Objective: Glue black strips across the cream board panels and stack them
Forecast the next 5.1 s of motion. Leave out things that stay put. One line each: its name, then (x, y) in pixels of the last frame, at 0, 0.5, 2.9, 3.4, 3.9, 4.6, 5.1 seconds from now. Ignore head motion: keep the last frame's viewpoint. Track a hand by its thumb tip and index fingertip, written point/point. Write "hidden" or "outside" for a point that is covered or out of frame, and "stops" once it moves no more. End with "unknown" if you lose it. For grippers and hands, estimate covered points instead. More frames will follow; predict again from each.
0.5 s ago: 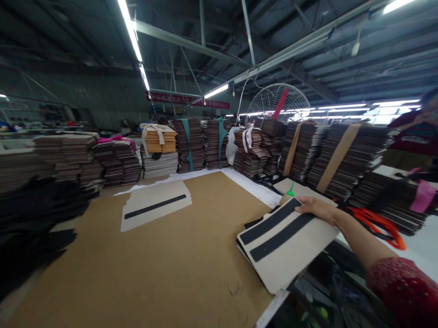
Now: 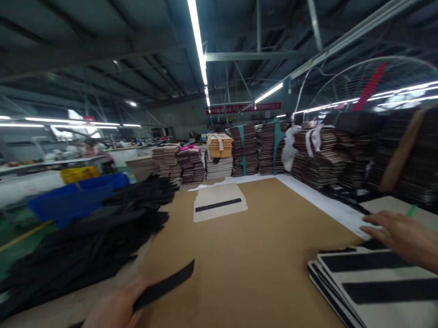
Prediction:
cream board panel with black back: (219, 202) (218, 202) outside stops
black strip: (140, 299) (186, 227) hidden hidden outside outside outside
black strip: hidden hidden hidden outside (262, 290) (206, 294) (206, 296)
left hand: (145, 287)/(160, 270) (198, 225)/(194, 224) unknown
right hand: (355, 222)/(356, 225) (236, 213)/(240, 213) outside outside (235, 235)/(242, 253) (172, 297)/(176, 300) (176, 300)/(177, 301)

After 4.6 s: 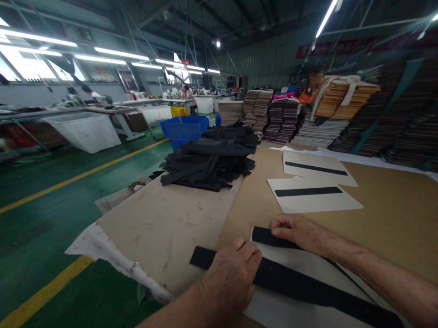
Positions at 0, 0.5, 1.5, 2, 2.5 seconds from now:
black strip: (264, 274) (262, 274) (263, 273) (255, 269) (242, 265)
black strip: (318, 255) (314, 255) (303, 250) (315, 249) (306, 249)
left hand: (255, 282)/(262, 259) (255, 281)/(263, 259) (253, 280)/(262, 260) (243, 276)/(259, 260) (241, 269)/(257, 256)
right hand: (274, 232)/(277, 237) (274, 236)/(275, 237) (274, 239)/(275, 237) (299, 252)/(293, 239) (367, 272)/(372, 271)

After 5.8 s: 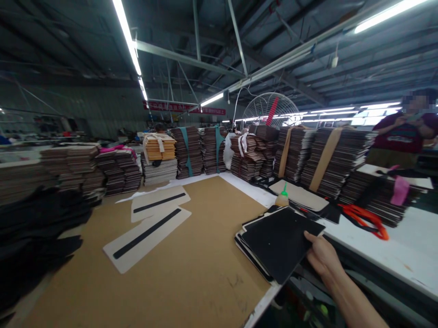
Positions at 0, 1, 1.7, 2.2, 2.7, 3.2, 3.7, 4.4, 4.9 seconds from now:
cream board panel with black back: (281, 241) hidden (253, 240) stops
cream board panel with black stripe: (149, 236) (153, 239) outside outside stops
black strip: hidden (102, 274) hidden outside outside (146, 301) (139, 307) (138, 309) (141, 301)

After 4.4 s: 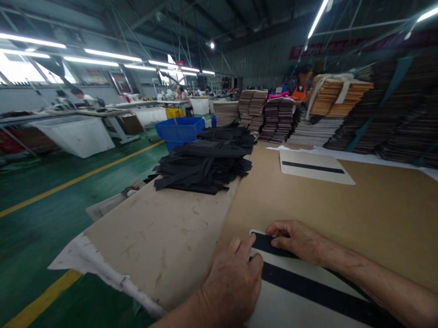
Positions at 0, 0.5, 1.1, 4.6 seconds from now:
black strip: (315, 261) (317, 256) (306, 254) hidden
left hand: (258, 270)/(258, 265) (254, 266)/(260, 258) (249, 263)/(258, 254) (286, 167)/(283, 161)
right hand: (273, 244)/(268, 242) (365, 273)/(358, 270) (376, 276)/(379, 271) (338, 168)/(340, 168)

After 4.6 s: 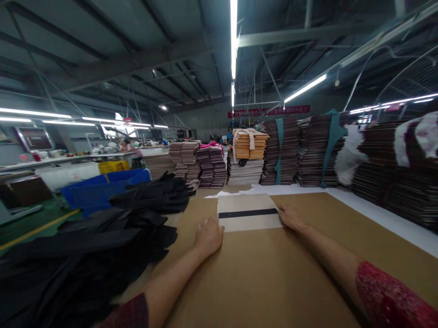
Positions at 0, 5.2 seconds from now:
left hand: (222, 225)/(220, 216) (96, 327)/outside
right hand: (273, 210)/(276, 208) (171, 180)/(175, 183)

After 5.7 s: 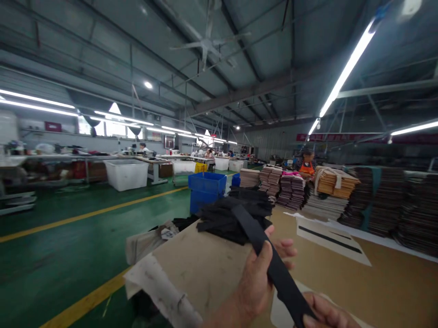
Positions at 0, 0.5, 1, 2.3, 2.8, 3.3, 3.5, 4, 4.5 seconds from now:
cream board panel with black stripe: (305, 305) (305, 305) (305, 305) (305, 305) (305, 305) (305, 305) outside outside outside
bunch of black strips: (272, 262) outside outside outside outside (240, 320) (256, 301) outside outside
left hand: (266, 245)/(272, 230) outside/(306, 309) unknown

